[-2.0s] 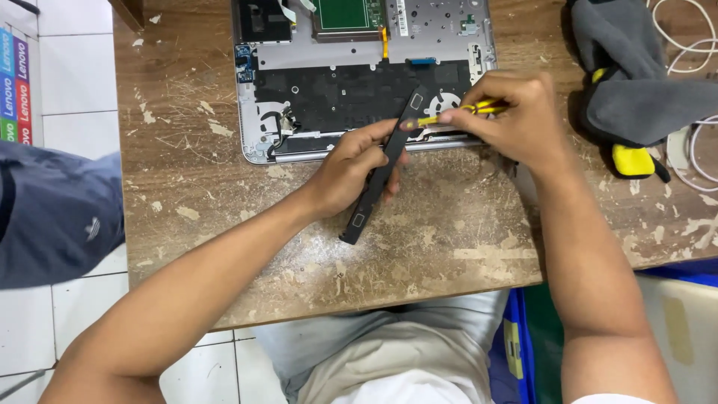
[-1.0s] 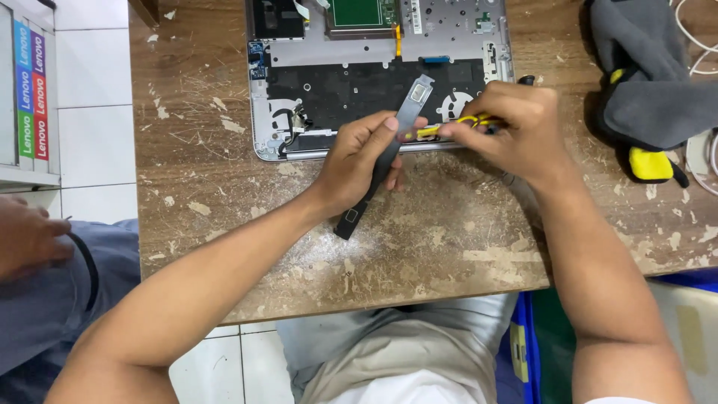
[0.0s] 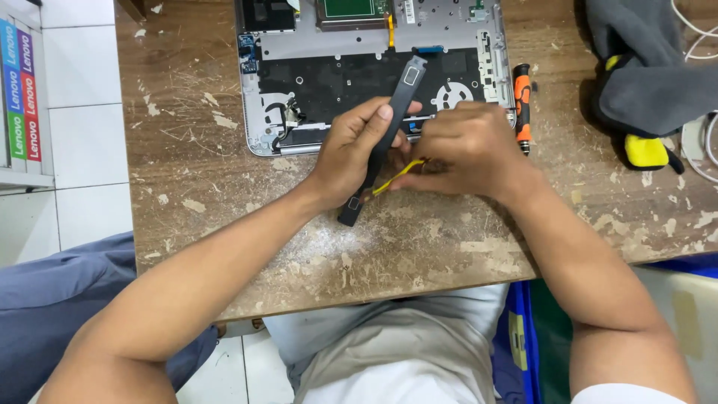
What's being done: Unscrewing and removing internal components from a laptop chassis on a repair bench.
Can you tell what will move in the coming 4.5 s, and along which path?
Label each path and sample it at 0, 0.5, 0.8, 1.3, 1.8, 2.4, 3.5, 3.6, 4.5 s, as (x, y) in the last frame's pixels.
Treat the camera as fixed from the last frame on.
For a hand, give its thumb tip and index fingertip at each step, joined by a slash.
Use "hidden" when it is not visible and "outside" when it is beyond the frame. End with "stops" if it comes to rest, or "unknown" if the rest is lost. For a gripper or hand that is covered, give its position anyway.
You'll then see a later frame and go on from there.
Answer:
long black laptop speaker bar: (384, 141) (383, 142) (381, 144) (377, 143) (378, 139) (380, 136) (378, 137) (378, 137) (405, 174)
small yellow-handled brush: (415, 165) (397, 183) (398, 183) (390, 185) (405, 170) (395, 186) (390, 183) (381, 192) (432, 175)
left hand: (386, 107)/(413, 105) (385, 110)/(413, 106) (382, 110)/(413, 106) (386, 109)/(415, 101) (382, 107)/(413, 89) (383, 106)/(413, 89) (383, 107)/(413, 89) (383, 106)/(413, 90) (403, 184)/(406, 188)
right hand: (386, 175)/(418, 162) (368, 195)/(401, 177) (369, 200)/(404, 178) (364, 208)/(398, 176) (377, 187)/(424, 162) (372, 207)/(418, 179) (361, 201)/(411, 180) (354, 214)/(402, 189) (414, 167)/(437, 156)

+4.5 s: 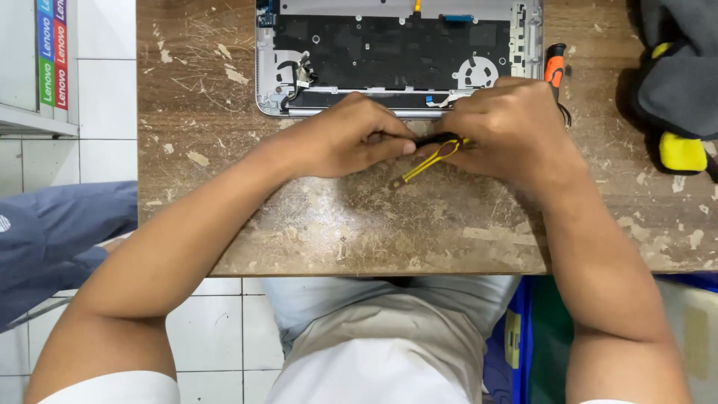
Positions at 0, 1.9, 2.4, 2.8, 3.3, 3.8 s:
long black laptop speaker bar: (409, 141) (404, 143) (404, 143) (401, 126) (397, 122) (395, 119)
small yellow-handled brush: (442, 154) (447, 144) (442, 142) (439, 137) stops
right hand: (424, 143)/(450, 134) (432, 150)/(449, 147) (430, 143)/(443, 140) (428, 137)/(447, 135) (426, 133)/(440, 130) (432, 131)/(446, 130)

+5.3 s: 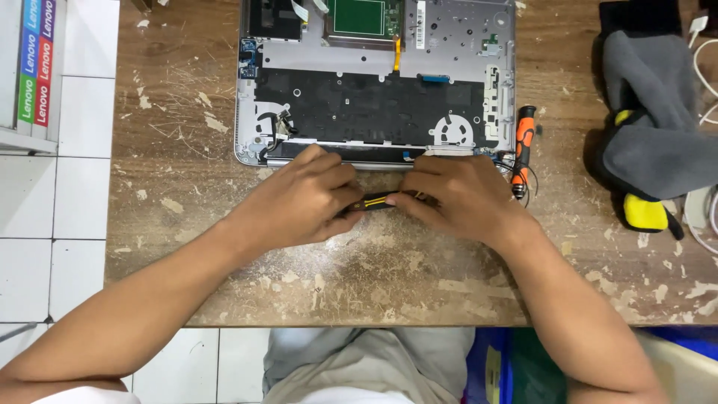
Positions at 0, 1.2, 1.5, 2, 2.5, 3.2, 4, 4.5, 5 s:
long black laptop speaker bar: (361, 204) (370, 219) (367, 216) (370, 212) (367, 210) (360, 213) (365, 218) (370, 225) (361, 227)
small yellow-handled brush: (401, 198) (401, 204) (400, 197) (412, 195) (429, 214) (448, 213) (453, 221) (449, 223) (457, 221)
left hand: (362, 214)/(349, 204) (348, 210)/(338, 203) (347, 210)/(339, 202) (347, 212)/(340, 200) (344, 212)/(343, 198) (341, 213)/(340, 197) (350, 226)/(343, 191) (350, 226)/(344, 195) (345, 217)/(343, 205)
right hand: (388, 194)/(406, 196) (390, 206)/(409, 204) (393, 201)/(410, 200) (406, 196)/(417, 195) (425, 212)/(439, 212) (443, 207)/(457, 211) (446, 214)/(463, 222) (445, 216)/(456, 226) (453, 216)/(470, 228)

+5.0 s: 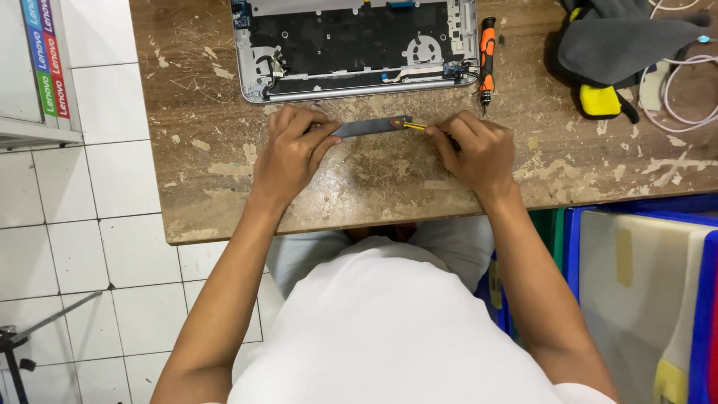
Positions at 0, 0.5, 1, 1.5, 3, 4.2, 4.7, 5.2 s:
long black laptop speaker bar: (349, 129) (349, 129) (351, 129) (349, 128) (368, 97) stops
small yellow-handled brush: (433, 130) (435, 127) (434, 130) (415, 110) (447, 28) (431, 34) (426, 43) (433, 29)
left hand: (341, 138)/(339, 129) (340, 137)/(339, 128) (341, 137)/(339, 127) (357, 139)/(346, 123) (387, 81)/(375, 87) (383, 84)/(381, 85) (386, 85)/(382, 86) (389, 82)/(380, 86)
right hand: (429, 126)/(444, 135) (430, 125)/(445, 132) (429, 124)/(442, 131) (411, 109)/(427, 109) (435, 15)/(455, 29) (416, 24)/(438, 40) (409, 29)/(425, 45) (416, 20)/(435, 31)

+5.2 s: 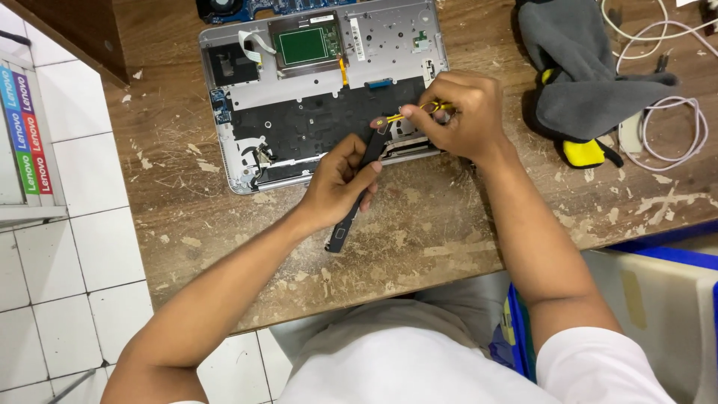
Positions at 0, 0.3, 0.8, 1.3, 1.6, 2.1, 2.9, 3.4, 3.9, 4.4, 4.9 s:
small yellow-handled brush: (417, 112) (414, 117) (415, 114) (429, 92) (416, 110) (416, 110) (417, 115) (421, 111) (424, 110) (411, 123) (429, 92)
left hand: (380, 166)/(371, 170) (376, 168)/(375, 169) (376, 168)/(378, 166) (381, 168)/(377, 169) (382, 168)/(375, 170) (382, 168)/(376, 168) (375, 160)/(376, 167) (369, 156)/(374, 165) (367, 154)/(380, 159) (367, 155)/(380, 165) (369, 158)/(383, 169)
right hand: (400, 107)/(419, 112) (395, 108)/(420, 118) (398, 104)/(420, 113) (411, 95)/(435, 93) (398, 115)/(419, 108) (398, 119)/(422, 104) (401, 127)/(422, 109) (409, 123)/(425, 107) (406, 123)/(430, 107) (396, 138)/(416, 115) (412, 93)/(441, 88)

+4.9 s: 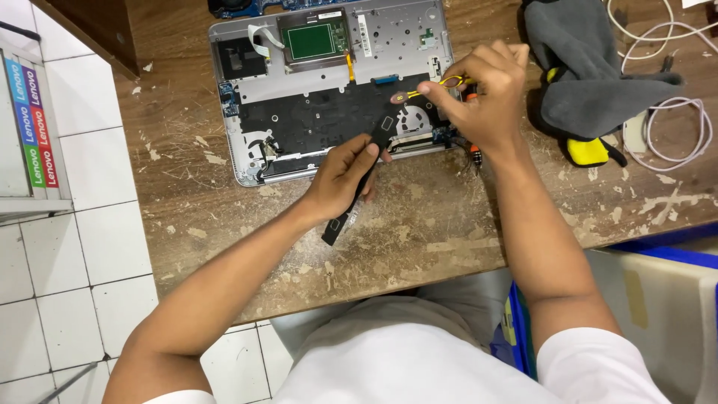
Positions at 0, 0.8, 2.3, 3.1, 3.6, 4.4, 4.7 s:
long black laptop speaker bar: (359, 180) (364, 179) (366, 167) (360, 167) (362, 165) (365, 173) (365, 173)
small yellow-handled brush: (435, 88) (421, 115) (434, 96) (414, 114) (417, 108) (416, 112) (422, 109)
left hand: (374, 152)/(387, 164) (378, 166)/(397, 146) (380, 166)/(386, 121) (370, 147)/(382, 114) (373, 149)/(376, 108) (381, 168)/(386, 118) (381, 171)/(388, 118)
right hand: (418, 88)/(447, 84) (408, 123)/(426, 108) (415, 103)/(444, 93) (398, 122)/(422, 105) (402, 115)/(425, 100) (399, 123)/(422, 100) (404, 123)/(428, 100)

